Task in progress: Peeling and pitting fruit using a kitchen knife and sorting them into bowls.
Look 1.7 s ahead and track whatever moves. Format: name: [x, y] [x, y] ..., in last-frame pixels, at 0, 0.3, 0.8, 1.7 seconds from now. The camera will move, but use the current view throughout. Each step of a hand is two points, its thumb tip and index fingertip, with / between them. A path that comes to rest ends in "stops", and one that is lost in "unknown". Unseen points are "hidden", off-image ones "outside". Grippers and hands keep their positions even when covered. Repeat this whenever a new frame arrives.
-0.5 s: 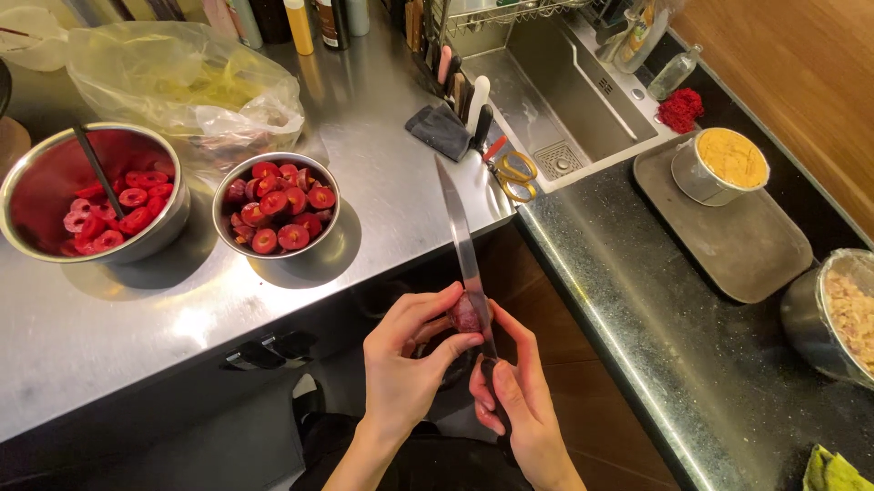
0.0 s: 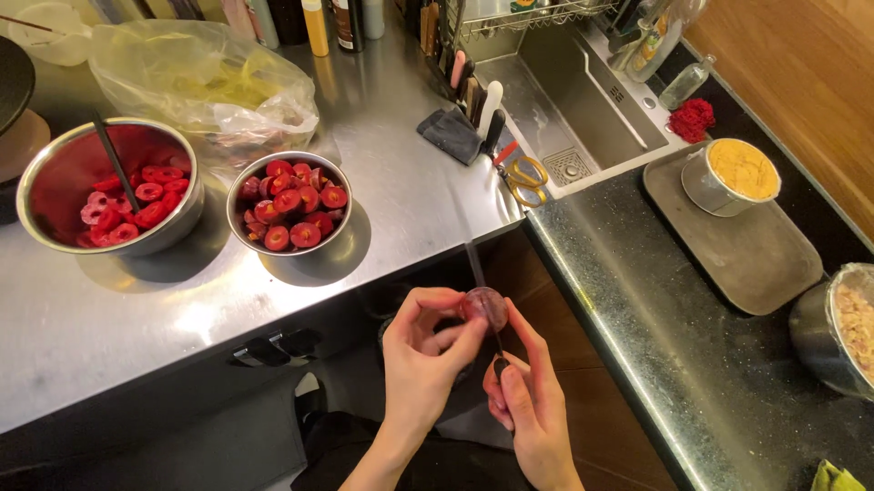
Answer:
kitchen knife with dark handle: [485, 300] [497, 288] [484, 296] [501, 284]
left hand: [475, 320]/[461, 306] [488, 330]/[468, 296] [473, 310]/[471, 297] [489, 315]/[481, 285]

